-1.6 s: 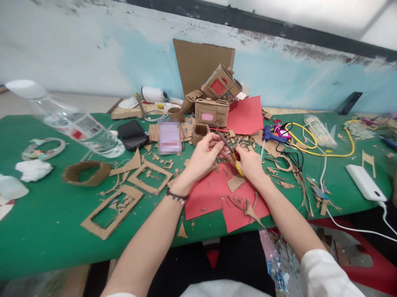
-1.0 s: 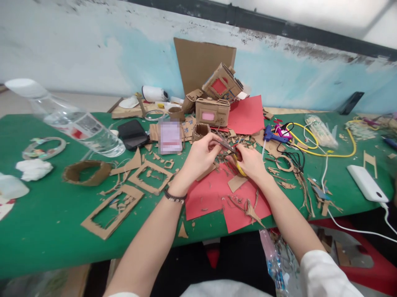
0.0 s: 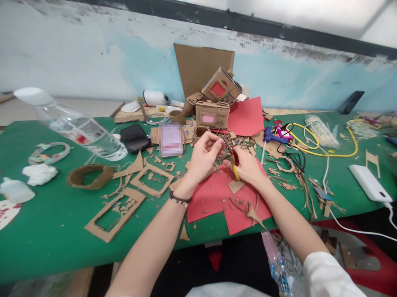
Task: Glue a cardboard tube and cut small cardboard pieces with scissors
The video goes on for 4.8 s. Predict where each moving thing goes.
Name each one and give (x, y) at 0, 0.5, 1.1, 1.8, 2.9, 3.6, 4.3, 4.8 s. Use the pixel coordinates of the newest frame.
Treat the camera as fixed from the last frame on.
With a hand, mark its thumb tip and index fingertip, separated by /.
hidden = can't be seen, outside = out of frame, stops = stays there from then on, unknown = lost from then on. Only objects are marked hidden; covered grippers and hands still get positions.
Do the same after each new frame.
yellow-handled scissors: (232, 156) (230, 157) (232, 159) (232, 157) (231, 157) (250, 143) (250, 144) (268, 137)
left hand: (227, 139)/(220, 144) (225, 138)/(218, 142) (227, 140)/(219, 145) (225, 138)/(220, 143) (226, 139)/(221, 145) (217, 143)/(224, 137) (207, 169)/(200, 155) (232, 171)/(237, 165)
right hand: (224, 160)/(229, 156) (224, 160)/(229, 157) (225, 159)/(230, 158) (227, 157)/(231, 156) (226, 157)/(231, 155) (244, 141)/(248, 147) (245, 140)/(247, 145) (262, 136)/(257, 138)

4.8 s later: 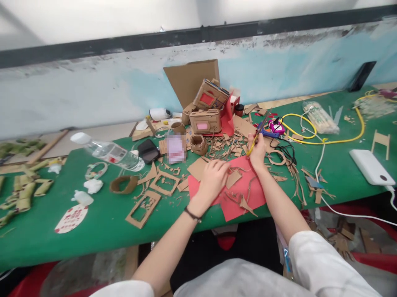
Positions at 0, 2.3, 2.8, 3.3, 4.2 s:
yellow-handled scissors: (257, 135) (231, 148) stops
left hand: (225, 170)/(230, 165) (227, 130)/(223, 138) (230, 131)/(224, 138) (229, 137)/(224, 143) (226, 137)/(223, 137)
right hand: (250, 135)/(248, 137) (224, 152)/(225, 152) (225, 150)/(227, 155) stops

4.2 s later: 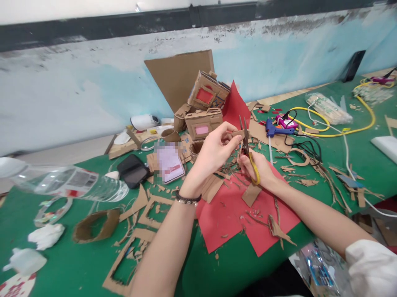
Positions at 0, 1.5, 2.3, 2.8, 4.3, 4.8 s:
small cardboard scrap: (242, 134) (241, 135) (238, 138) (239, 136) (237, 138) (236, 144)
left hand: (244, 137)/(239, 138) (245, 138)/(242, 142) (241, 142)/(239, 143) (239, 140)/(237, 143) (239, 142)/(238, 144) (238, 144)/(237, 148)

